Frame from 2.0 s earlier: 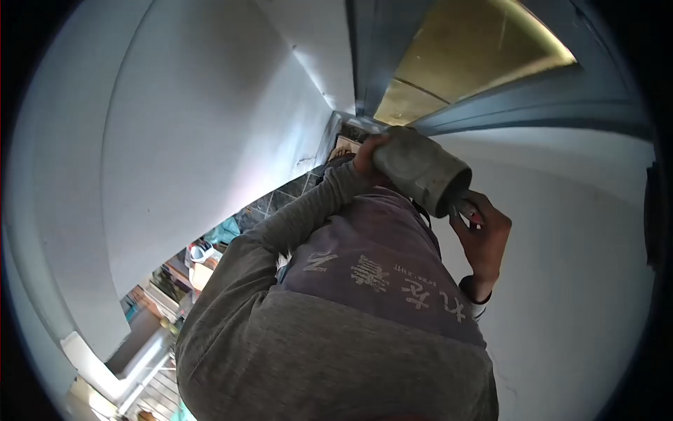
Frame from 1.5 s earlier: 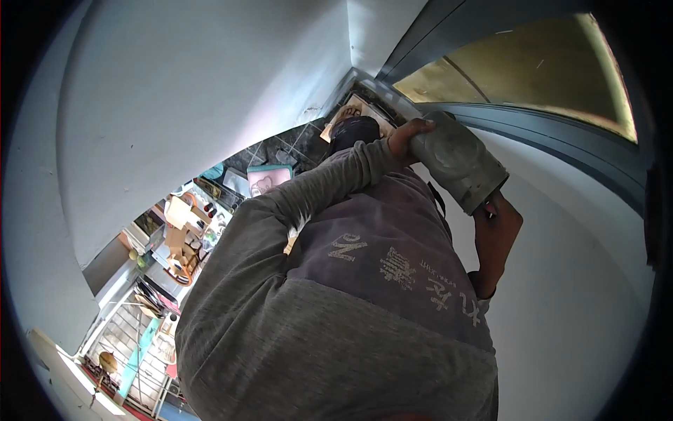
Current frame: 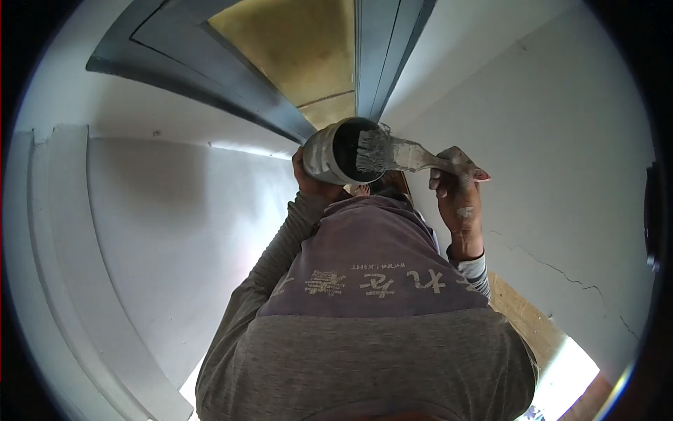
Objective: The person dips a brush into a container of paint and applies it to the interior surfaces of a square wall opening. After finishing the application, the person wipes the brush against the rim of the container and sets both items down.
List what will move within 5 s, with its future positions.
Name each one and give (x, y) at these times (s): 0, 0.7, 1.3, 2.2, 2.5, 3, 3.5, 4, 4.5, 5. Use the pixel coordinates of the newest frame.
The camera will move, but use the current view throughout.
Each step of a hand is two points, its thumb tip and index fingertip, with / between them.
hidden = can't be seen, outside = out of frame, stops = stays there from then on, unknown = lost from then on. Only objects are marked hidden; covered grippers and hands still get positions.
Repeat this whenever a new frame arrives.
gray plastic paint container: (342, 152) (345, 162) (336, 146) (335, 129) (335, 125) (301, 86) (209, 124) (205, 116) (213, 107) (211, 114)
paintbrush with red-tipped handle: (416, 157) (428, 176) (438, 165) (443, 148) (446, 139) hidden hidden hidden hidden hidden
left hand: (298, 147)/(331, 131) (326, 171)/(339, 136) (355, 164)/(328, 123) (283, 136)/(325, 106) (284, 142)/(314, 105) (226, 132)/(273, 85) (156, 182)/(212, 102) (152, 174)/(205, 99) (159, 159)/(205, 97) unknown
right hand: (462, 157)/(442, 156) (446, 192)/(449, 168) (456, 167)/(454, 162) (465, 153)/(462, 151) (472, 144)/(469, 143) unknown

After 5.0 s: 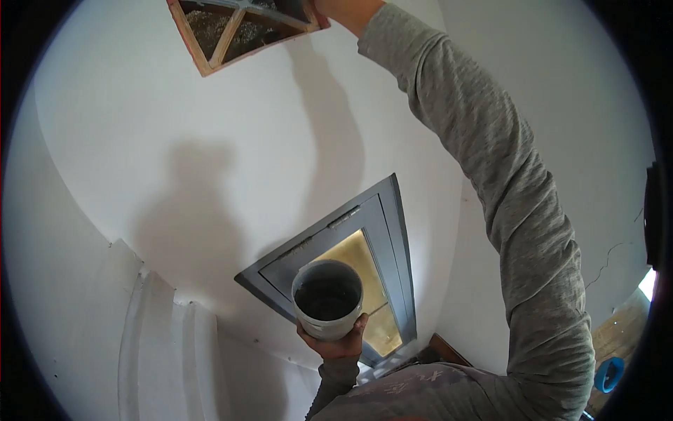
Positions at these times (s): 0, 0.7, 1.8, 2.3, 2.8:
gray plastic paint container: (312, 309) (313, 313) (329, 308) (318, 313) (326, 312)

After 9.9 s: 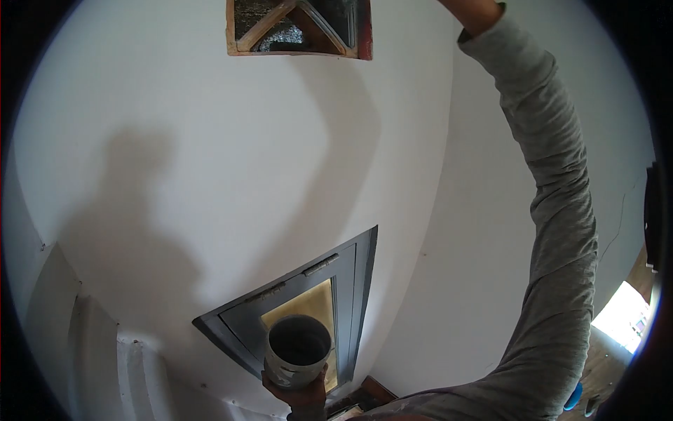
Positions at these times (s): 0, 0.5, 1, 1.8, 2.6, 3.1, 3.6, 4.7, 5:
gray plastic paint container: hidden hidden hidden (284, 355) (304, 357) (296, 361) (290, 369) (295, 358) (310, 381)
paintbrush with red-tipped handle: hidden hidden hidden hidden hidden hidden hidden (371, 311) (351, 358)

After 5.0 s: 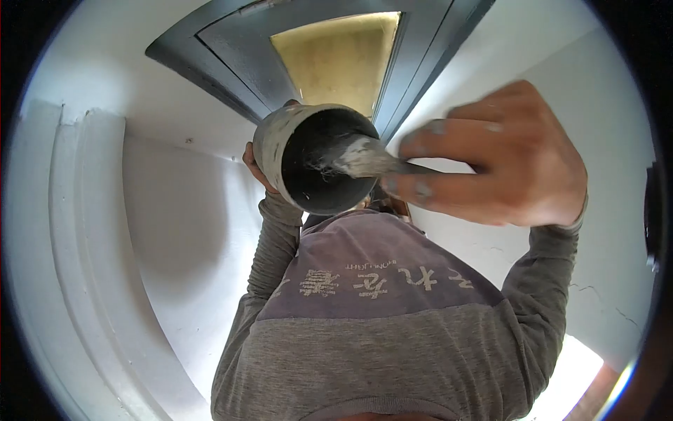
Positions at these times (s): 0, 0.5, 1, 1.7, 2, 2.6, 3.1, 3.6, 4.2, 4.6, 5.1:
gray plastic paint container: (317, 158) (313, 172) (317, 152) (320, 144) (323, 136) (331, 131) (337, 133) (332, 128) (306, 98) (287, 98) (276, 77)
paintbrush with red-tipped handle: (381, 161) (390, 145) (397, 133) (416, 138) (436, 130) (457, 128) (452, 129) (464, 133) (524, 101) hidden hidden
left hand: (245, 142)/(287, 111) (246, 155)/(295, 118) (238, 160)/(274, 125) (263, 150)/(296, 118) (272, 147)/(304, 109) (282, 142)/(311, 105) (321, 154)/(308, 109) (276, 146)/(308, 108) (233, 147)/(269, 97) (214, 162)/(252, 103) (197, 160)/(255, 86)
right hand: (425, 190)/(416, 178) (375, 174)/(405, 183) (425, 130)/(420, 114) (437, 142)/(433, 134) (460, 129)/(452, 124) (476, 130)/(470, 124) (471, 136)/(463, 122) (486, 136)/(477, 132) (561, 104)/(545, 105) unknown

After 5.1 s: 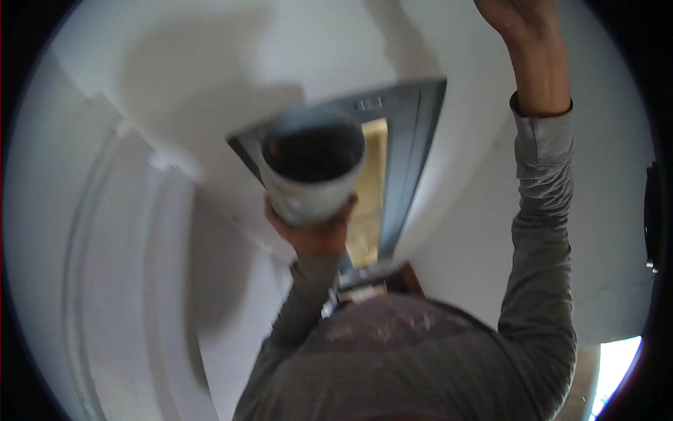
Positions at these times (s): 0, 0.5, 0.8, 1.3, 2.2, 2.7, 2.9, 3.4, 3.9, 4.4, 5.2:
gray plastic paint container: (312, 164) (323, 170) (300, 172) (316, 182) (315, 202) (320, 209) (318, 209) (315, 209) (317, 208) (313, 208) (311, 211)
paintbrush with red-tipped handle: (437, 48) (409, 157) (408, 168) (390, 168) hidden hidden hidden hidden hidden hidden hidden
left hand: (264, 207)/(298, 170) (287, 207)/(307, 171) (271, 212)/(310, 176) (277, 208)/(310, 184) (276, 223)/(310, 194) (280, 228)/(306, 203) (280, 228)/(302, 204) (274, 229)/(299, 203) (277, 228)/(298, 203) (275, 229)/(302, 203) (275, 234)/(299, 210)

